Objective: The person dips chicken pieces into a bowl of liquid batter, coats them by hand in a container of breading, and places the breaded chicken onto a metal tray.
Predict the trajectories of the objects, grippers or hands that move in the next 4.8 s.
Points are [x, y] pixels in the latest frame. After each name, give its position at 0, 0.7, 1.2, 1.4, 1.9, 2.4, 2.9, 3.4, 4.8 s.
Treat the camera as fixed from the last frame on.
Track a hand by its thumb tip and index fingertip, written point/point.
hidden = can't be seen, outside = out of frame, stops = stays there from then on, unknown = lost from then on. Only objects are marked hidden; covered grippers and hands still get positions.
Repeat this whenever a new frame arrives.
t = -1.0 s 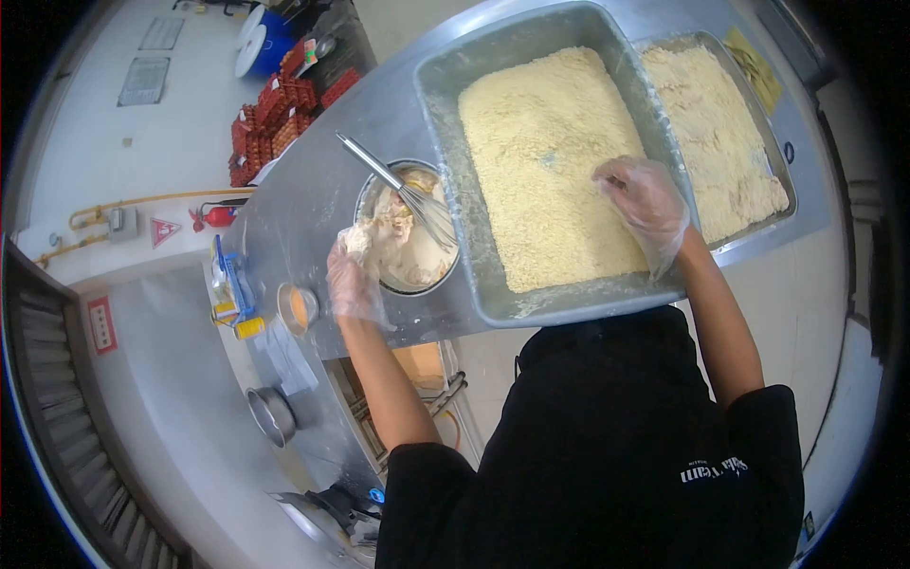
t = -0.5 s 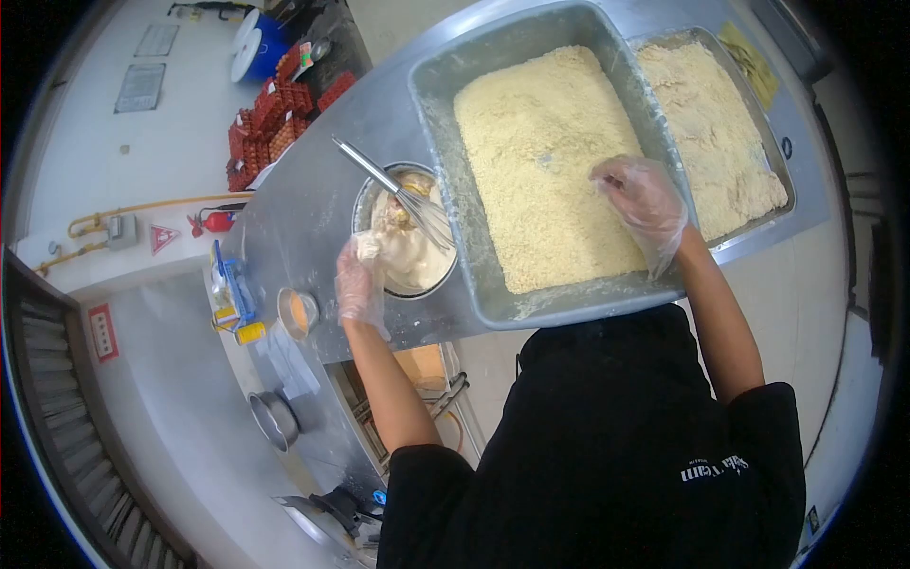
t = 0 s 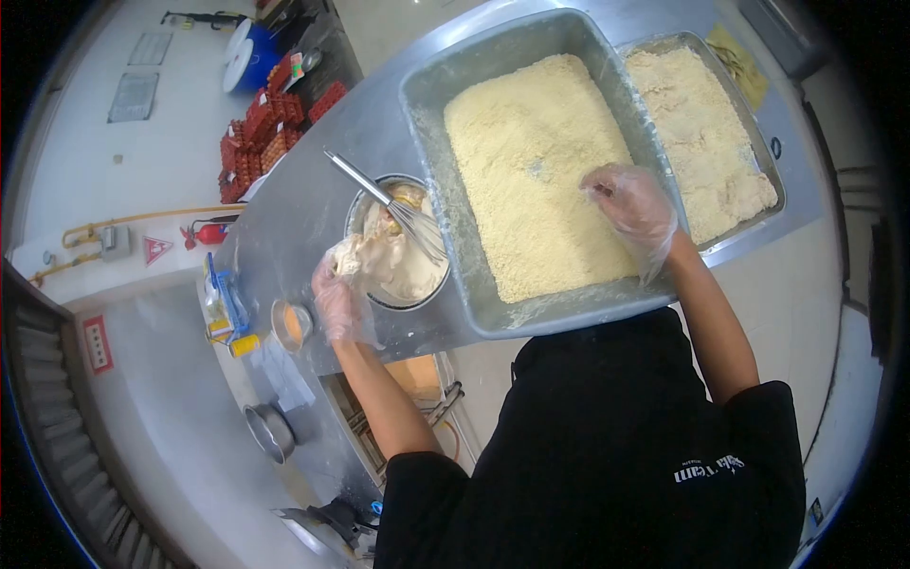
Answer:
chicken piece: [373, 257] [362, 251] [369, 252] [373, 243] [587, 196] [569, 189] [556, 182] hidden hidden
left hand: [353, 260]/[348, 244] [340, 261]/[331, 246] [350, 252]/[338, 240] [351, 246]/[337, 225] [559, 163]/[563, 160] [392, 196]/[382, 181] [397, 270]/[383, 259] stops
right hand: [594, 192]/[590, 186] [608, 242]/[606, 236] [557, 137]/[557, 137] [579, 136]/[576, 132] [616, 135]/[608, 132] [549, 270]/[531, 233] [548, 198]/[557, 184] [522, 195]/[508, 158] [519, 223]/[517, 201]

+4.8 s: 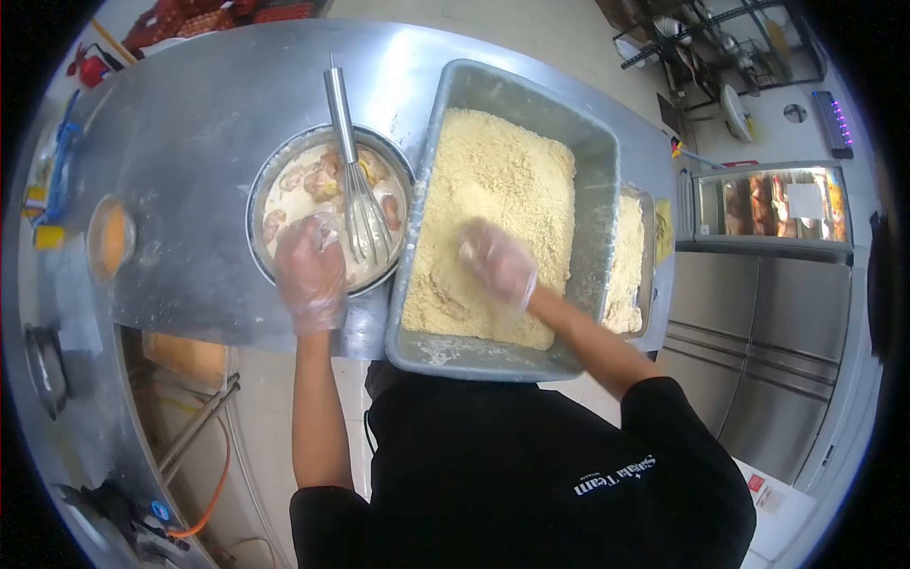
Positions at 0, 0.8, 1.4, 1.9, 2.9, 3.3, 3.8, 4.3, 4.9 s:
chicken piece: hidden [475, 242] [472, 253] [470, 263] [501, 220] [516, 201] [697, 253] [620, 284] [631, 269]
left hand: [324, 240]/[315, 219] [331, 243]/[327, 222] [334, 238]/[321, 220] [325, 238]/[314, 219] [326, 239]/[319, 218] [331, 238]/[324, 217] [337, 229]/[325, 216] [344, 235]/[333, 219] [289, 257]/[280, 215]
right hand: [462, 260]/[462, 238] [469, 249]/[488, 228] [494, 292]/[498, 274] [473, 231]/[451, 236] [467, 218]/[478, 203] [532, 220]/[533, 202] [705, 258]/[709, 244] [640, 293]/[632, 296] [652, 274]/[648, 274]

